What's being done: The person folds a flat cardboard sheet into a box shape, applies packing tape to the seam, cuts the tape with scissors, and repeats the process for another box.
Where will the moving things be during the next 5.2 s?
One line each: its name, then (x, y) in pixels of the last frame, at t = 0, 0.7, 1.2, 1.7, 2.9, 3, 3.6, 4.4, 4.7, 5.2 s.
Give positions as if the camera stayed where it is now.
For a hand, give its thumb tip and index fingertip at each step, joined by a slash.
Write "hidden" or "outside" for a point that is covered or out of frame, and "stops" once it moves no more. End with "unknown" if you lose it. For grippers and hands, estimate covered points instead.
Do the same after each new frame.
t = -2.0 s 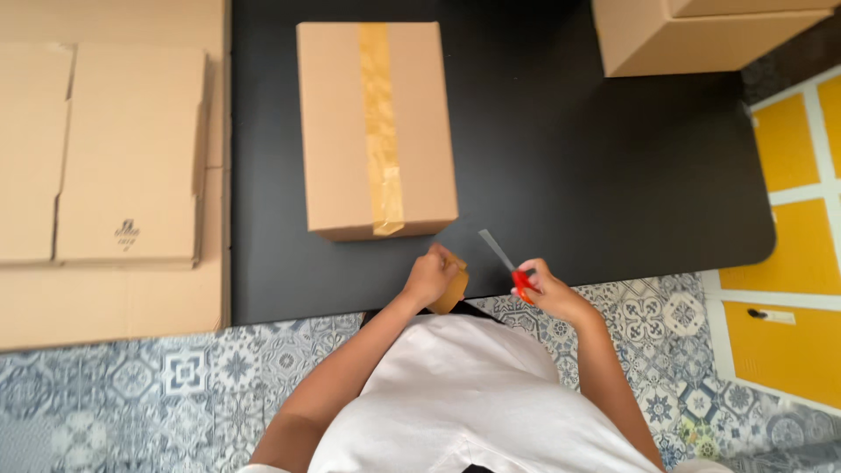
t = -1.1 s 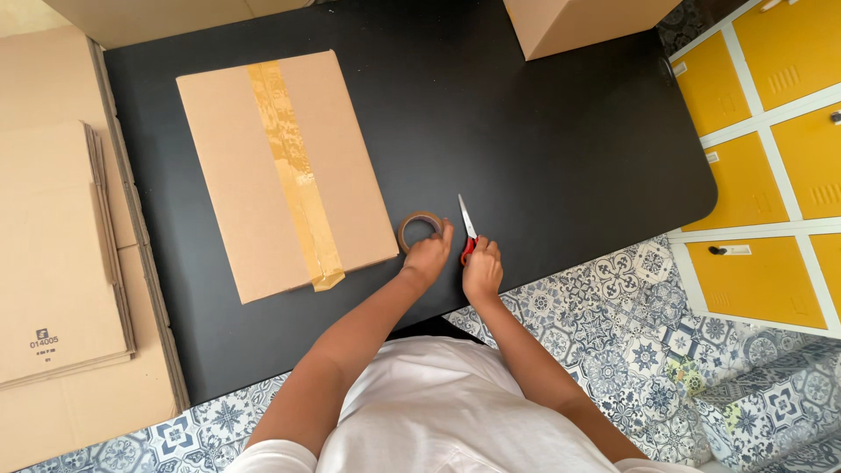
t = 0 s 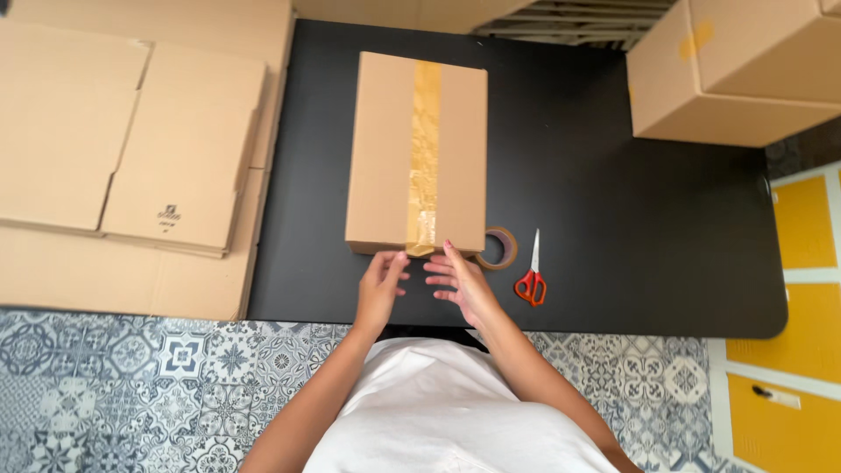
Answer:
taped cardboard box: (419, 155) (419, 155) (419, 155) (419, 155) (419, 155) (419, 155) (419, 155) (480, 85) (410, 150) (396, 199)
left hand: (403, 254)/(405, 258) (384, 250)/(384, 250) (397, 249)/(396, 251) (398, 248)/(395, 252) (409, 248)/(422, 221) (405, 248)/(421, 219) (347, 186)/(330, 155) (308, 84)/(327, 82) (331, 125)/(328, 89) (375, 210)/(352, 160)
right hand: (445, 241)/(431, 259) (403, 249)/(405, 246) (415, 246)/(414, 250) (415, 247)/(411, 255) (464, 248)/(469, 251) (426, 245)/(447, 230) (488, 191)/(487, 187) (486, 145)/(474, 141) (472, 145)/(473, 113) (413, 213)/(439, 169)

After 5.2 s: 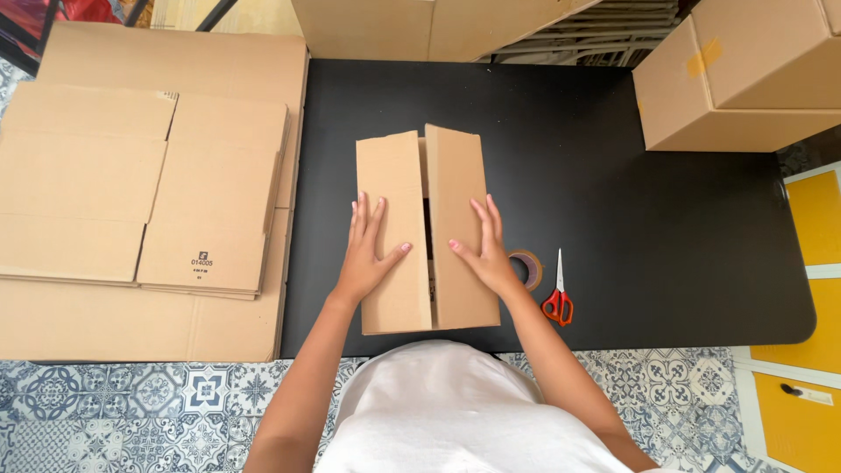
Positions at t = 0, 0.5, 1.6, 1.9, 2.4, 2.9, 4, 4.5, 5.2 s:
roll of brown packing tape: (522, 271) (522, 271) (520, 271) (523, 264) (446, 200) (430, 207) (433, 229) (431, 207) (428, 193)
left hand: (412, 247)/(385, 199) (441, 256)/(428, 210) (440, 328)/(452, 296) (429, 336)/(443, 328) (425, 336)/(439, 334) (407, 233)/(399, 223) (428, 119)/(422, 123) stops
right hand: (448, 246)/(470, 201) (446, 251)/(470, 205) (521, 278)/(533, 302) (537, 269)/(547, 274) (431, 218)/(455, 229) (409, 228)/(435, 231) (415, 242)/(439, 214) (412, 220)/(436, 180) (410, 200)/(429, 168)

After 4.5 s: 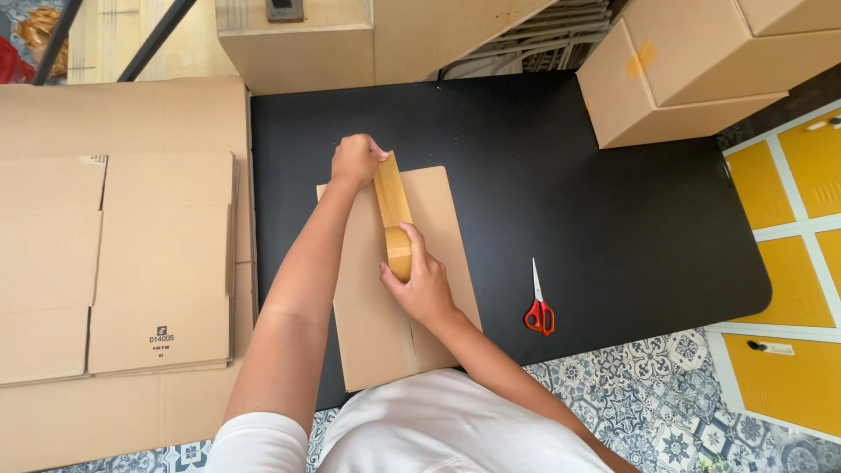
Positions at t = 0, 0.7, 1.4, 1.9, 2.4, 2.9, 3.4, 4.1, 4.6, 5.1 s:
roll of brown packing tape: (401, 252) (396, 236) (396, 237) (399, 237) (391, 244) (387, 278) (420, 409) (425, 412) (422, 416) (418, 409)
left hand: (384, 155)/(382, 161) (382, 153)/(379, 158) (381, 168)/(384, 173) (370, 177)/(378, 161) (361, 223)/(349, 185) (417, 381)/(414, 330) (412, 359)/(406, 310) (406, 354)/(403, 313) (404, 354)/(399, 313) (387, 376)/(401, 320)
right hand: (384, 270)/(402, 225) (378, 249)/(393, 212) (380, 250)/(395, 213) (385, 253)/(398, 217) (377, 252)/(392, 219) (369, 269)/(388, 241) (426, 385)/(432, 358) (428, 389)/(431, 367) (421, 390)/(423, 369) (415, 383)/(420, 363)

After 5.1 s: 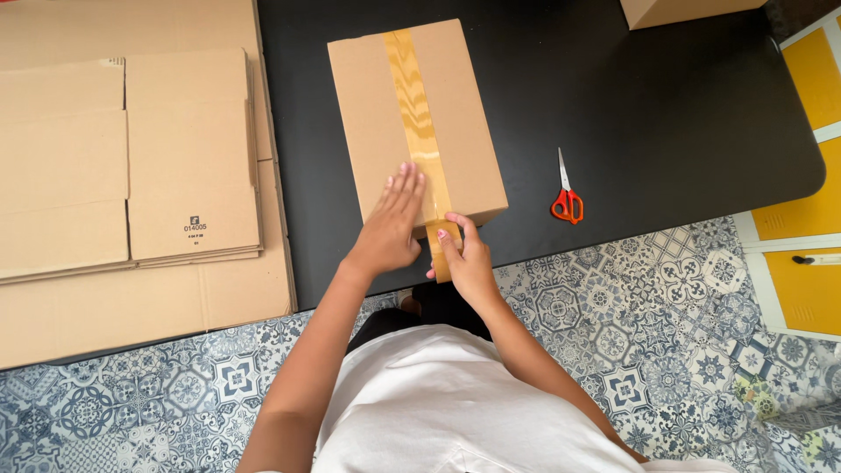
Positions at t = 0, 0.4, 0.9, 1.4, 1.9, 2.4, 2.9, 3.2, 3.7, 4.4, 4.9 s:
roll of brown packing tape: (445, 251) (444, 248) (450, 235) (447, 240) (447, 253) (442, 244) (424, 187) (422, 187) (425, 187) (427, 191) (427, 194)
red-handled scissors: (566, 191) (566, 191) (566, 191) (566, 191) (566, 191) (566, 191) (566, 191) (566, 191) (569, 191) (503, 166) (468, 161)
left hand: (413, 241)/(424, 176) (437, 182)/(446, 147) (430, 47)/(411, 13) (441, 124)/(426, 86) (447, 223)/(441, 188) (439, 251)/(426, 240) (428, 201)/(421, 196) (431, 192)/(427, 188) (437, 192)/(433, 179) (433, 195)/(435, 183) (434, 199)/(436, 188)
right hand: (441, 232)/(446, 220) (443, 234)/(446, 217) (447, 229)/(447, 210) (448, 233)/(447, 215) (441, 238)/(443, 217) (444, 232)/(446, 210) (423, 171)/(435, 164) (441, 163)/(444, 162) (561, 212)/(580, 207) (521, 196)/(518, 171) (480, 177)/(483, 159)

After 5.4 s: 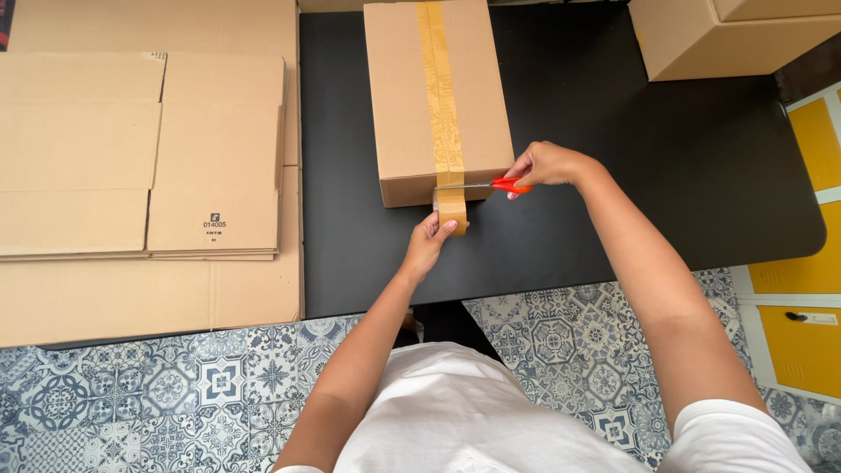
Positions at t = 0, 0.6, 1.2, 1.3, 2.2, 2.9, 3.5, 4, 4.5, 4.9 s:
taped cardboard box: (438, 99) (438, 99) (438, 99) (438, 99) (438, 99) (438, 99) (438, 99) (469, 113) (480, 126) (498, 132)
roll of brown packing tape: (451, 213) (443, 235) (338, 252) stops
red-handled scissors: (490, 185) (484, 200) (440, 262) stops
left hand: (458, 220)/(460, 212) (455, 239)/(454, 234) (360, 272)/(352, 268) (362, 269)/(350, 260) (442, 181)/(436, 187) (436, 190)/(431, 185) (444, 165)/(452, 132) (386, 167)/(420, 152) (435, 185)/(401, 158) (459, 186)/(428, 167)
right hand: (509, 197)/(505, 182) (503, 214)/(496, 205) (452, 282)/(456, 265) (446, 279)/(453, 261) (453, 180)/(456, 182) (474, 199)/(469, 210) (467, 163)/(482, 129) (452, 244)/(443, 210) (589, 177)/(607, 172) (597, 131)/(625, 120)

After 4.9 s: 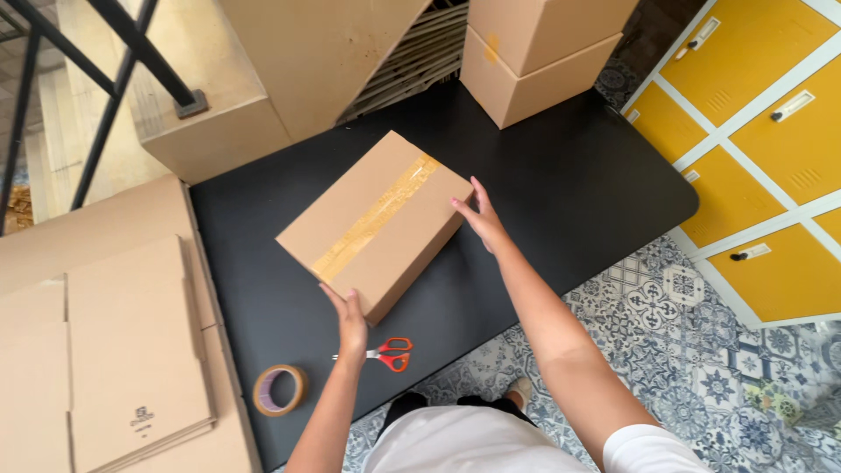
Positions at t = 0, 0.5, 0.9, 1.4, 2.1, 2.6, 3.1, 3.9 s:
taped cardboard box: (376, 226) (504, 226) (526, 216) (542, 192) (653, 95) (650, 74) (635, 76) (638, 71)
left hand: (349, 290)/(320, 282) (475, 277)/(441, 270) (497, 263)/(466, 254) (501, 231)/(484, 224) (640, 113)/(593, 106) (631, 102)/(597, 100) (604, 104)/(582, 104) (614, 96)/(590, 97)
right hand: (449, 198)/(473, 178) (580, 220)/(588, 205) (604, 213)/(607, 199) (629, 199)/(615, 185) (719, 91)/(720, 97) (718, 61)/(711, 69) (706, 64)/(694, 67) (706, 61)/(693, 64)

